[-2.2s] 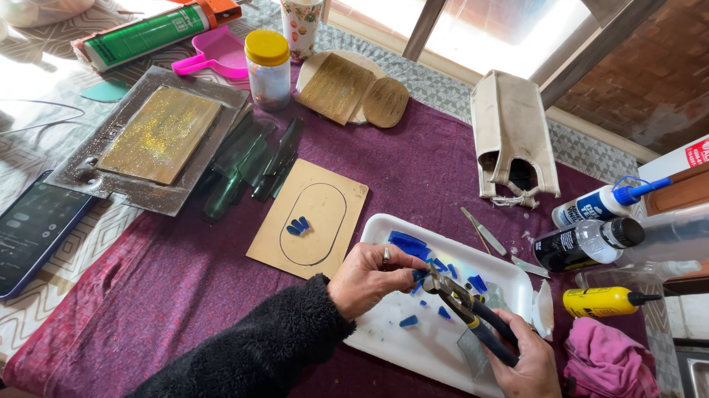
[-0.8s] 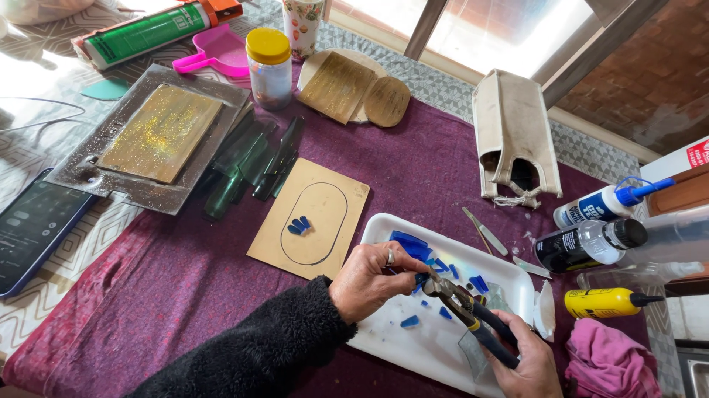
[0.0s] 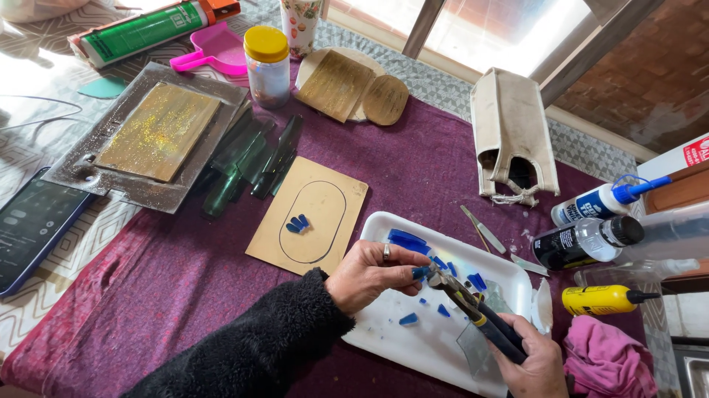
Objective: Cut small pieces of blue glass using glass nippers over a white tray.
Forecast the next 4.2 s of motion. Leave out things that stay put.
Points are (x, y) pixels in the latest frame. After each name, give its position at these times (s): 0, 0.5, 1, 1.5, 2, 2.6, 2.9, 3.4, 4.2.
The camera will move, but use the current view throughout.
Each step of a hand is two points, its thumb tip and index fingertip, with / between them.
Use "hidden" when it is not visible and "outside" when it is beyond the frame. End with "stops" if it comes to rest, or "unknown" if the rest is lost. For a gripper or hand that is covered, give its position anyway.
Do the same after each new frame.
left hand: (414, 271)/(425, 265) (408, 264)/(415, 257) (410, 268)/(412, 247) (410, 263)/(417, 257) (414, 273)/(422, 264) stops

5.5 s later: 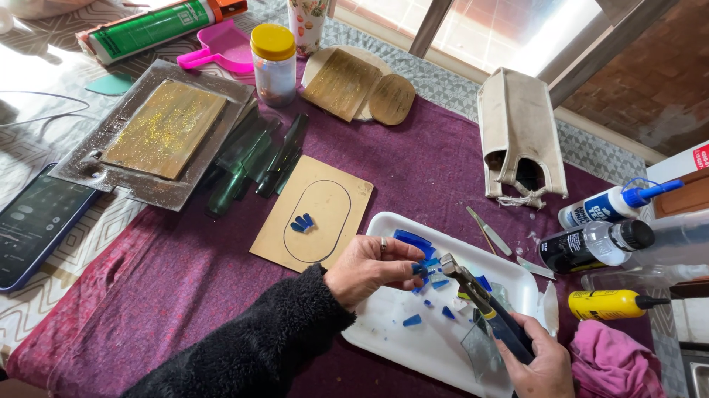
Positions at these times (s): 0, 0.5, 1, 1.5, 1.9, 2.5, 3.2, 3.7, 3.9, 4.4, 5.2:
glass nippers with dark and yellow handles: (484, 302) (476, 307) (479, 304) (477, 308) (472, 312) (468, 313) (468, 314) (470, 316) stops
small blue glass piece: (428, 265) (423, 270) (426, 266) (426, 268) (423, 274) (421, 277) (419, 279) (419, 279) (423, 274) (424, 274) (422, 268)
left hand: (412, 266)/(420, 257) (414, 275)/(418, 244) (413, 273)/(417, 262) (413, 273)/(425, 261) (413, 275)/(419, 267) (415, 278)/(419, 272) (412, 279)/(419, 272) (411, 279)/(417, 273) (411, 271)/(415, 265) stops
right hand: (497, 338)/(506, 314) (491, 343)/(502, 314) (495, 341)/(505, 312) (493, 342)/(502, 313) (485, 342)/(495, 312) stops

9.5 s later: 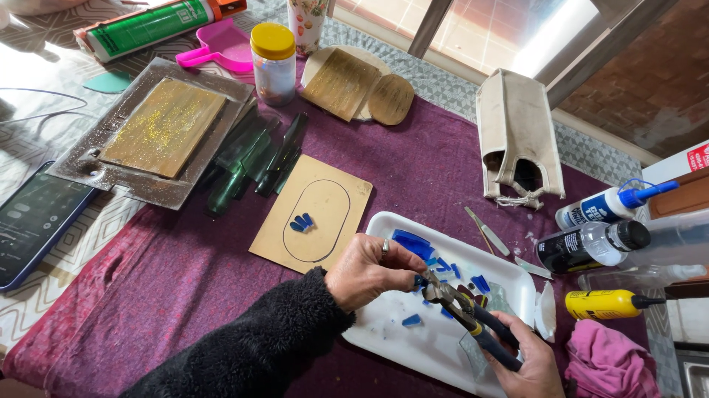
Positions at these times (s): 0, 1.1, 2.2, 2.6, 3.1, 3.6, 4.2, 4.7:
glass nippers with dark and yellow handles: (471, 315) (470, 316) (475, 306) (481, 305) (475, 311) (472, 316) stops
left hand: (414, 281)/(421, 271) (413, 282)/(421, 273) (408, 262)/(415, 252) (413, 266)/(417, 254) (416, 269)/(421, 251) (417, 275)/(421, 264) (417, 276)/(420, 268) (413, 279)/(416, 273)

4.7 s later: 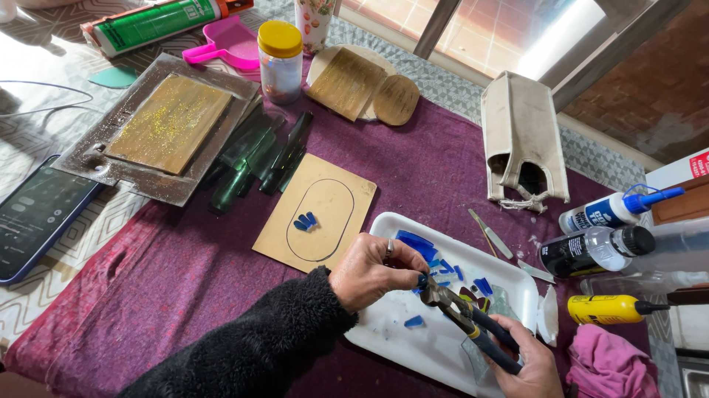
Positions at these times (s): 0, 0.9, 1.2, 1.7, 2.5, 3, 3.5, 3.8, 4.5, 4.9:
glass nippers with dark and yellow handles: (471, 317) (474, 316) (480, 301) (477, 302) (467, 313) (464, 316) (462, 319) stops
small blue glass piece: (423, 280) (424, 275) (405, 236) (396, 233) (399, 251) (412, 270) (418, 283) stops
left hand: (418, 280)/(421, 275) (416, 270)/(417, 267) (397, 238)/(404, 229) (389, 243)/(391, 217) (393, 252)/(399, 238) (404, 271)/(412, 265) (408, 287)/(420, 278) stops
right hand: (483, 348)/(491, 318) (488, 352)/(494, 319) (498, 342)/(506, 311) (500, 336)/(501, 310) (489, 341)/(490, 313) (479, 346)/(490, 314) (474, 348)/(485, 316) stops

